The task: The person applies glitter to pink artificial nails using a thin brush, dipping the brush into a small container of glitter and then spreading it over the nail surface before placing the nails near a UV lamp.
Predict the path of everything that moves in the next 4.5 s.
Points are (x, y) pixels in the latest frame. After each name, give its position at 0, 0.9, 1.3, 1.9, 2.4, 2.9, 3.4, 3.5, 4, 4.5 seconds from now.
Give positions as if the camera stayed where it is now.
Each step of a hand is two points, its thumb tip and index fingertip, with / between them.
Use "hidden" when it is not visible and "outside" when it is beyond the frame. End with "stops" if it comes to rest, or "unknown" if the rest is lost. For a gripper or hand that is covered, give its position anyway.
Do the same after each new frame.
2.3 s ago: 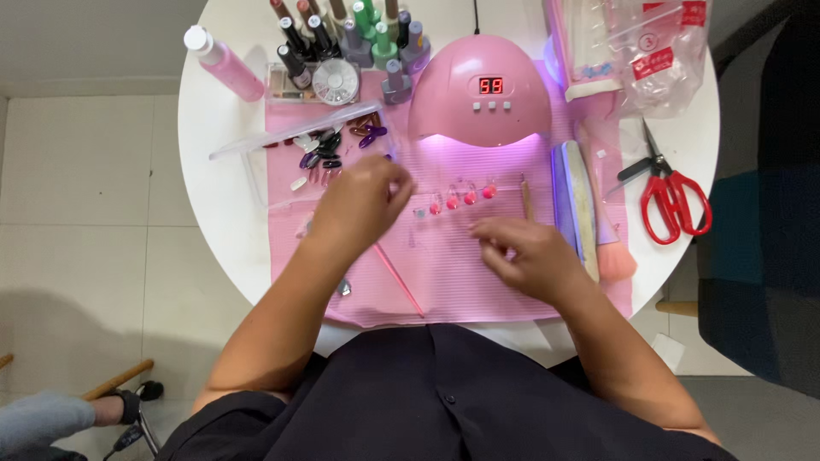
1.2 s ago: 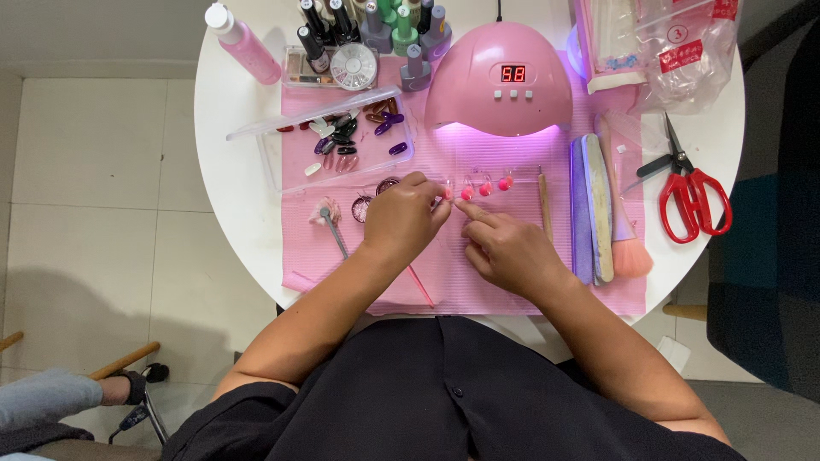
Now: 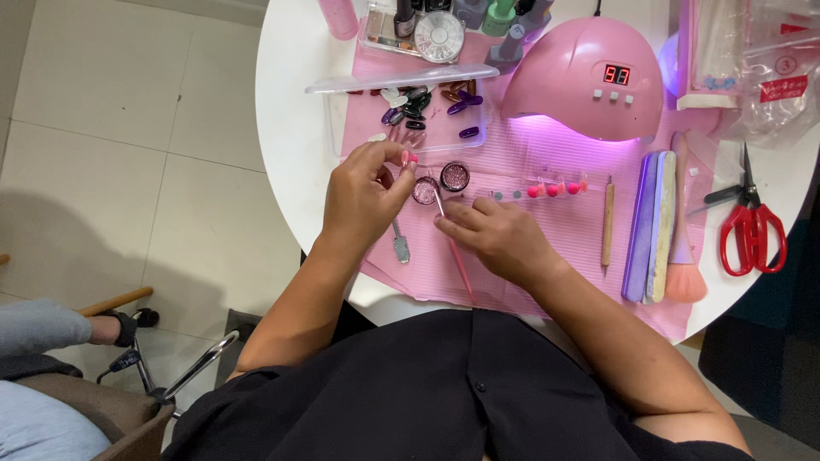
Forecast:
thin pink nail brush: (454, 246) (512, 201) (501, 193) (519, 180) (538, 176) (550, 168) (695, 218) (702, 231) (712, 231) (725, 243)
artificial nail on pink stand: (409, 158) (426, 163) (427, 164) (433, 164) (433, 163) (437, 165) (492, 190) (505, 199) (516, 208) (523, 211)
left hand: (409, 163)/(405, 159) (428, 170)/(424, 166) (427, 170)/(426, 167) (429, 172)/(430, 166) (427, 174)/(429, 165) (430, 174)/(435, 166) (483, 201)/(488, 184) (491, 207)/(499, 192) (504, 209)/(512, 200) (509, 210)/(519, 201)
right hand: (457, 229)/(442, 223) (477, 187)/(477, 180) (468, 185)/(469, 180) (477, 177)/(484, 187) (494, 175)/(496, 171) (501, 170)/(500, 161) (601, 217)/(601, 204) (614, 231)/(618, 218) (608, 232)/(614, 223) (607, 236)/(615, 229)

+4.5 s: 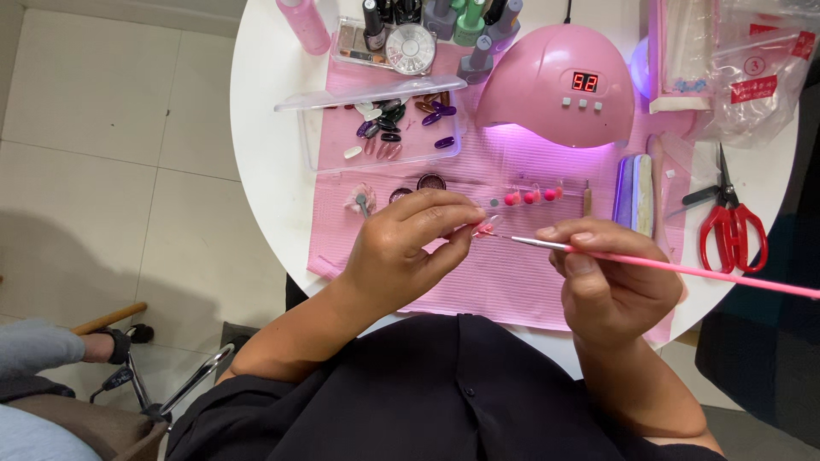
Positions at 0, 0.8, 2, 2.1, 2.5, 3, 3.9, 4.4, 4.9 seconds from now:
thin pink nail brush: (660, 265) (671, 274) (666, 293) (662, 293) (670, 292) (669, 285) (672, 280) (675, 271) (683, 254)
right hand: (573, 247)/(580, 241) (598, 250)/(605, 244) (583, 264)/(592, 257) (569, 261)/(578, 257) (586, 261)/(595, 255) (586, 251)/(593, 247) (585, 242)/(591, 241) (592, 236)/(597, 234) (607, 230)/(612, 226)

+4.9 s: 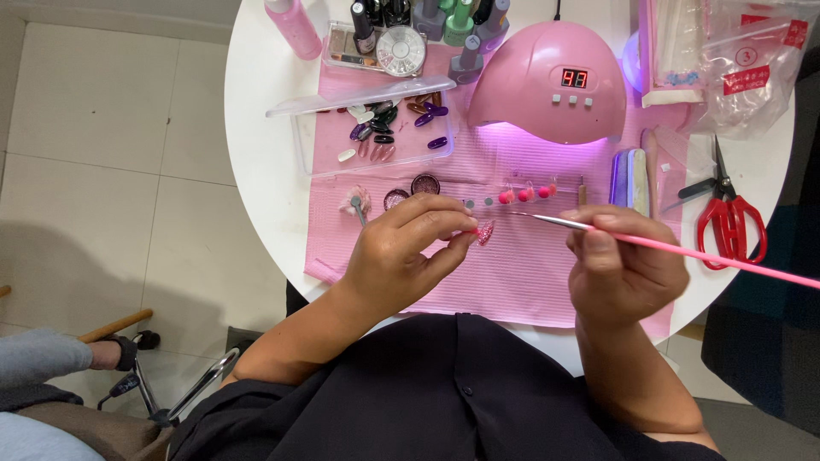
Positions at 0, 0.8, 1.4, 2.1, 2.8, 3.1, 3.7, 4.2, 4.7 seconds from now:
thin pink nail brush: (671, 248) (669, 245) (668, 267) (667, 258) (670, 263) (666, 256) (669, 269) (664, 285) (664, 288)
left hand: (473, 234)/(472, 226) (479, 244)/(477, 234) (479, 243)/(478, 235) (480, 242)/(476, 236) (481, 246)/(476, 237) (482, 248)/(478, 239) (480, 246)/(475, 237) (477, 242)/(475, 234) (478, 238)/(474, 232)
right hand: (596, 226)/(601, 222) (597, 228)/(596, 229) (592, 246)/(600, 244) (589, 232)/(590, 232) (604, 241)/(605, 243) (589, 233)/(591, 233) (595, 237)/(600, 240) (582, 246)/(593, 250) (580, 250)/(593, 251)

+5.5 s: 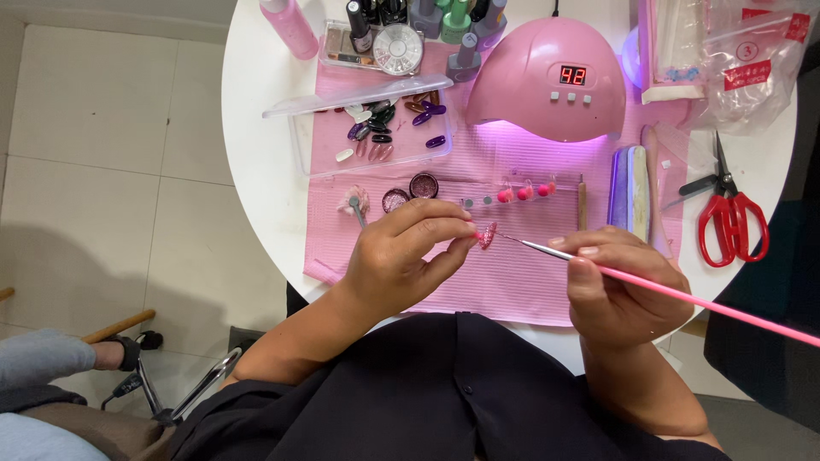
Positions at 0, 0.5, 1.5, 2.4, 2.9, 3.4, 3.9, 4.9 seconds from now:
thin pink nail brush: (661, 289) (650, 267) (655, 284) (652, 280) (639, 268) (648, 268) (644, 270) (655, 269)
right hand: (575, 254)/(591, 254) (579, 254)/(588, 244) (581, 266)/(595, 261) (570, 269)/(589, 267) (568, 261)/(584, 257) (581, 258)/(596, 252) (581, 262)/(592, 256) (589, 259)/(606, 261)

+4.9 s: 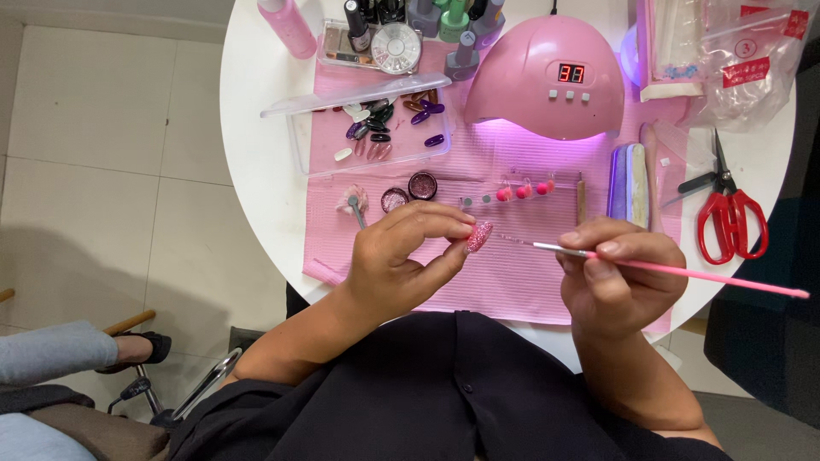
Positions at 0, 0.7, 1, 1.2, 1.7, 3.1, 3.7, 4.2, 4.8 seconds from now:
thin pink nail brush: (653, 266) (639, 274) (651, 260) (639, 273) (636, 266) (641, 253) (634, 242) (638, 232) (632, 251)
right hand: (588, 257)/(605, 258) (567, 261)/(586, 260) (587, 244)/(599, 239) (570, 260)/(584, 253) (567, 250)/(578, 246) (588, 243)/(602, 244) (574, 231)/(589, 233) (579, 226)/(588, 223) (584, 242)/(587, 243)

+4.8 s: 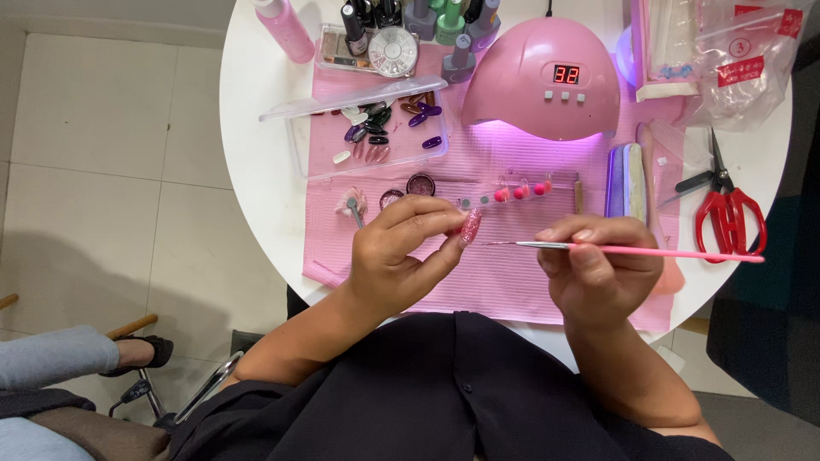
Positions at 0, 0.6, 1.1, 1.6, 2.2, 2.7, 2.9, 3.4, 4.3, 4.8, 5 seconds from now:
thin pink nail brush: (627, 250) (618, 247) (624, 248) (620, 238) (615, 240) (616, 231) (612, 227) (616, 233) (628, 232) (641, 230) (649, 241)
artificial nail on pink stand: (470, 227) (469, 227) (470, 230) (470, 231) (472, 233) (476, 233) (477, 235) (476, 235) (477, 239) stops
right hand: (579, 241)/(583, 242) (568, 241)/(575, 241) (575, 237)/(582, 239) (571, 232)/(577, 231) (566, 241)/(571, 238) (566, 235)/(565, 232) (564, 229)/(563, 226) (569, 235)/(566, 236) (578, 235)/(576, 238) (586, 228)/(584, 227) (594, 240)/(595, 238)

